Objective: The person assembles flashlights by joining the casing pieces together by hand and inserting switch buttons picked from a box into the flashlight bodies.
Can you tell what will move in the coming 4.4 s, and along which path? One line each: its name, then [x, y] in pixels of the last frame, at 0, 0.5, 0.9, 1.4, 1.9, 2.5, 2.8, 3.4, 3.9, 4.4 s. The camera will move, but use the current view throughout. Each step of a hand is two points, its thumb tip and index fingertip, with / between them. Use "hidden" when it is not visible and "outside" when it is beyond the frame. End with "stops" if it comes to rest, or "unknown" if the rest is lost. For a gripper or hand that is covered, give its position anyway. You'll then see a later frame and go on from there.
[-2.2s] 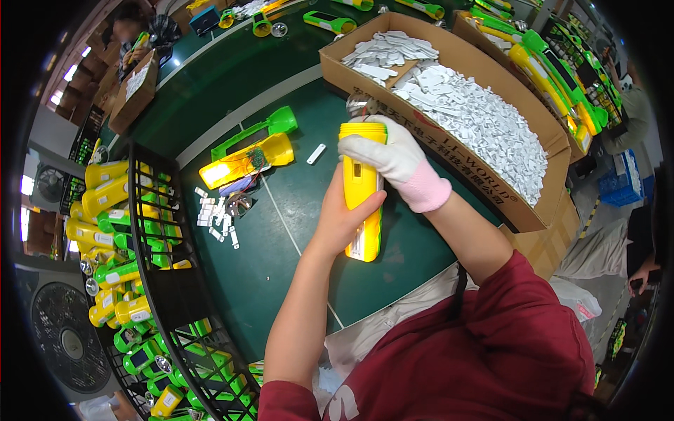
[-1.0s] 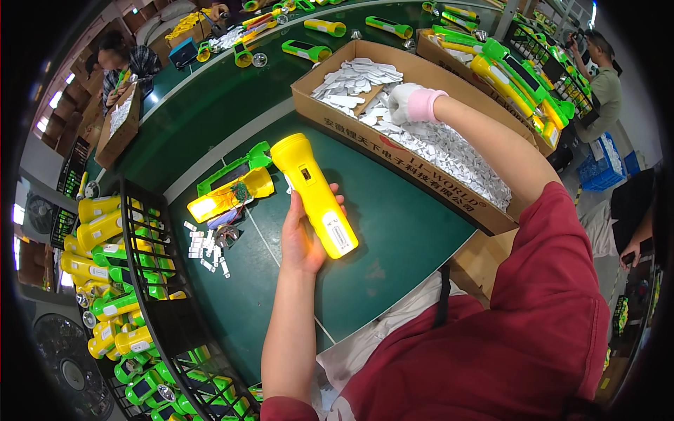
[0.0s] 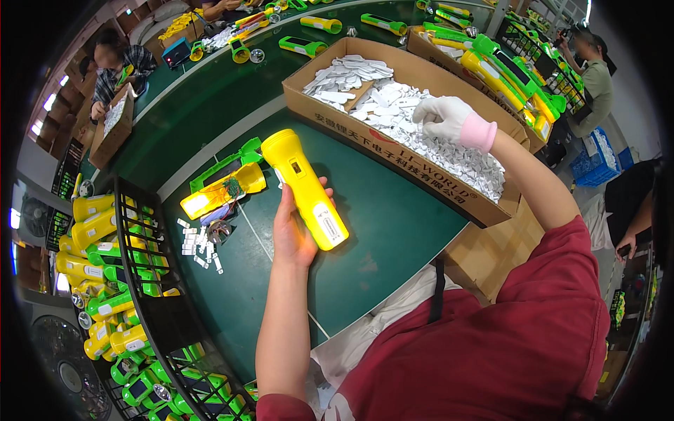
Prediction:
yellow and green flashlight: [305, 189] [311, 195] [292, 194] [296, 191] [319, 194] [327, 195] [330, 198] [316, 194] stops
small white switch button: [419, 124] [334, 198] [305, 192] [314, 184] [323, 174] [333, 179] [337, 179] hidden hidden hidden
left hand: [279, 185]/[305, 172] [320, 192]/[320, 172] [297, 188]/[303, 173] [309, 190]/[306, 173] [344, 199]/[325, 177] [352, 206]/[332, 175] [356, 210]/[336, 178] [344, 201]/[323, 170] stops
right hand: [428, 129]/[420, 126] [346, 196]/[340, 190] [311, 191]/[306, 186] [319, 185]/[314, 181] [332, 174]/[329, 172] [335, 179]/[339, 163] [341, 179]/[346, 139] [316, 175]/[314, 153] [312, 177]/[305, 156] [315, 166]/[307, 153]

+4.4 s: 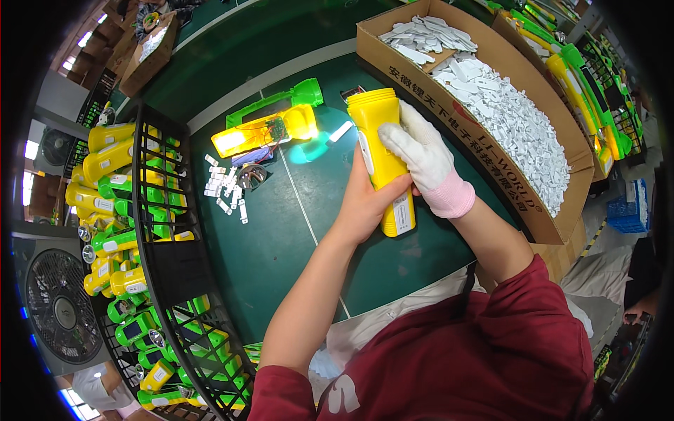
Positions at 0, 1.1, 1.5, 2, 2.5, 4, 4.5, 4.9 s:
yellow and green flashlight: [383, 161] [337, 152] [335, 145] [375, 164] [321, 37] [293, 21] stops
yellow flashlight casing half: [264, 131] [264, 131] [264, 131] [264, 131] [264, 131] [255, 136] [281, 135] [344, 149]
green casing half with solar panel: [274, 103] [274, 103] [274, 103] [274, 103] [274, 103] [240, 122] [272, 118] [337, 128]
purple battery: [251, 157] [251, 157] [251, 157] [251, 157] [251, 157] [251, 157] [262, 161] [334, 181]
silver reflector with wires: [253, 176] [253, 176] [253, 176] [253, 176] [253, 176] [253, 176] [262, 183] [336, 203]
left hand: [410, 177]/[383, 130] [318, 139]/[360, 130] [365, 149]/[349, 129] [379, 163]/[393, 138] [374, 164]/[357, 141] [380, 165]/[367, 135] [386, 167]/[384, 155] [431, 204]/[437, 199]
right hand: [384, 126]/[374, 108] [410, 100]/[382, 107] [421, 97]/[392, 101] [417, 213]/[423, 159] [311, 42]/[349, 43] [265, 109]/[253, 97] [293, 144]/[290, 116] [370, 152]/[359, 119]

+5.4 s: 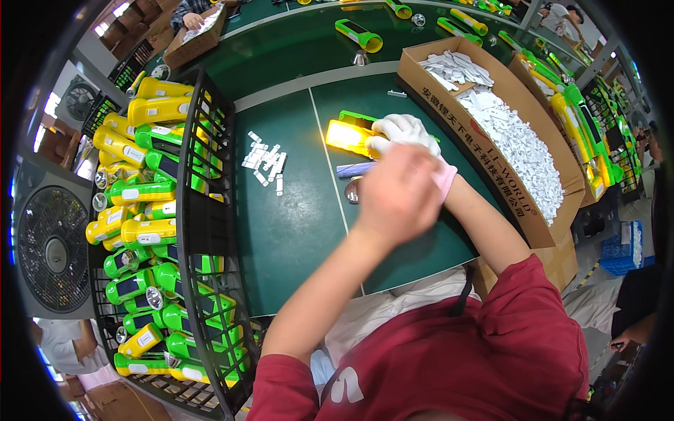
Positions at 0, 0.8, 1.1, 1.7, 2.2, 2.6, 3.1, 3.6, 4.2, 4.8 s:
yellow flashlight casing half: [363, 141] [356, 144] [356, 153] [361, 154] [377, 155] stops
green casing half with solar panel: [368, 120] [386, 122] [386, 122] [386, 122] [386, 122] [386, 122] [386, 122] [385, 130] [382, 139] [391, 134]
purple battery: [356, 169] [376, 163] [379, 146] [368, 146] [368, 150] stops
silver reflector with wires: [355, 192] [359, 170] [360, 150] [359, 178] [366, 188] [419, 124] [443, 158] [436, 186] stops
left hand: [418, 178]/[425, 168] [329, 159]/[337, 128] [345, 166]/[345, 139] [349, 161]/[345, 146] [345, 158]/[343, 148] [346, 157]/[343, 147] [346, 158]/[343, 149] [354, 167]/[346, 146] stops
right hand: [382, 161]/[375, 142] [371, 170]/[373, 153] [377, 155]/[380, 141] [372, 169]/[362, 154] [411, 167]/[395, 154] [419, 146]/[419, 145] [446, 159]/[459, 148] [415, 142]/[412, 124] [419, 151]/[417, 137] [438, 140]/[434, 131]

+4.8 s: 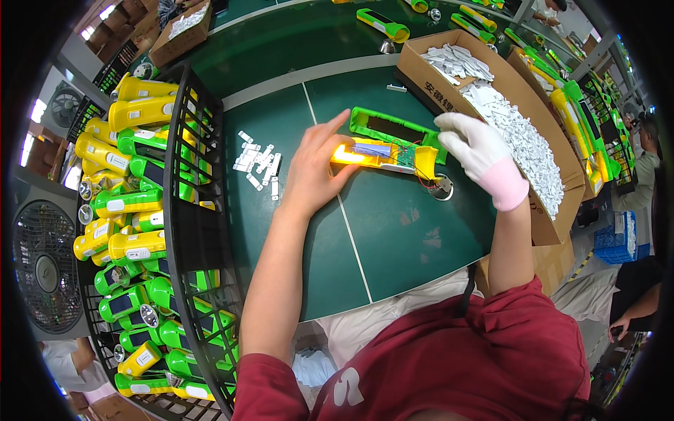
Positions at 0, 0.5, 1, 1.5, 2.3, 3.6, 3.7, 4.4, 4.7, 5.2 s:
yellow flashlight casing half: [383, 157] [384, 157] [382, 161] [379, 163] [370, 170] [384, 173] stops
green casing half with solar panel: [397, 132] [399, 122] [396, 144] [393, 136] [374, 159] [384, 158] [386, 157] stops
silver reflector with wires: [441, 188] [441, 188] [437, 200] [433, 205] hidden hidden hidden hidden [450, 181] [451, 167]
left hand: [354, 165]/[350, 143] [353, 167]/[347, 144] [355, 169]/[347, 144] [356, 167]/[335, 126] [359, 170]/[348, 129] [357, 174]/[357, 134] [358, 175]/[356, 136] stops
right hand: [446, 138]/[441, 128] [427, 131]/[423, 114] [393, 151]/[403, 144] [398, 156]/[409, 132] [380, 176]/[371, 143] [419, 188]/[414, 144] [422, 187]/[416, 145] [441, 175]/[442, 147] [446, 171]/[445, 144] [442, 158]/[440, 146]

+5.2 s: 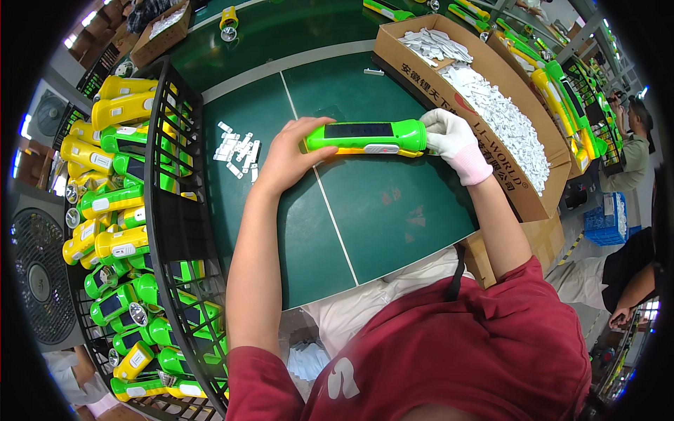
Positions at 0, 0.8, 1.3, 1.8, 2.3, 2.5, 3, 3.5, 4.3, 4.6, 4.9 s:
yellow flashlight casing half: [364, 151] [362, 157] [365, 145] [371, 114] [383, 110] [386, 108] [389, 106] [410, 124] [408, 118] [373, 105] [374, 104]
green casing half with solar panel: [365, 134] [362, 141] [385, 148] [385, 113] [396, 109] [400, 106] [403, 106] [424, 129] [423, 123] [388, 102] [388, 102]
silver reflector with wires: [432, 147] hidden hidden hidden [361, 69] [356, 68] [376, 68] [406, 71] [403, 69] hidden hidden
white oval switch cover: hidden hidden hidden hidden hidden [474, 66] [426, 33] [426, 51] [452, 42] [438, 46] [412, 66]
left hand: [332, 152]/[331, 122] [334, 156]/[330, 128] [391, 176]/[390, 149] [367, 102]/[392, 107] [403, 118]/[397, 106] [406, 116]/[396, 100] [405, 119]/[401, 102] [422, 142]/[425, 123] [420, 132]/[426, 115] [393, 109]/[391, 97] [390, 109]/[388, 98]
right hand: [421, 137]/[420, 126] [403, 159]/[400, 131] [440, 116]/[427, 84] [491, 105]/[486, 99] [454, 79]/[457, 79] [474, 66]/[476, 63] [418, 51]/[414, 47] [425, 61]/[421, 77] [445, 56]/[434, 56] [438, 59]/[434, 41] [415, 67]/[406, 68]

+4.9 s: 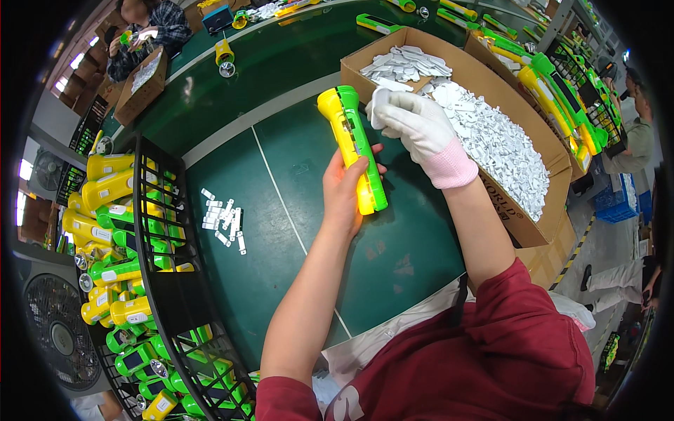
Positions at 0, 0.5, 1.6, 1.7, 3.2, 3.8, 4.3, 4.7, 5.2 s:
yellow flashlight casing half: [348, 153] [355, 153] [360, 155] [360, 155] [349, 155] [365, 156] [347, 156] [372, 155] [330, 158]
green casing half with solar panel: [362, 147] [373, 155] [380, 160] [379, 160] [366, 135] [366, 126] [360, 143] [376, 123] [351, 155]
silver reflector with wires: hidden hidden [332, 106] [332, 106] [296, 109] [309, 140] [303, 119] [308, 124] [312, 96]
white oval switch cover: [378, 107] [370, 128] [370, 138] [370, 138] [370, 153] [362, 145] [356, 140] [352, 144] [346, 150]
left hand: [364, 157]/[363, 141] [374, 160]/[368, 139] [373, 160]/[377, 143] [373, 160]/[376, 143] [381, 169]/[346, 148] [393, 179]/[362, 150] [389, 176]/[355, 146] [391, 178]/[347, 149] [353, 158]/[329, 143]
right hand: [380, 110]/[372, 110] [372, 126]/[363, 120] [373, 141]/[365, 131] [372, 142]/[364, 129] [344, 159]/[358, 95] [336, 173]/[356, 103] [347, 176]/[339, 158] [352, 152]/[364, 97] [423, 163]/[427, 144]

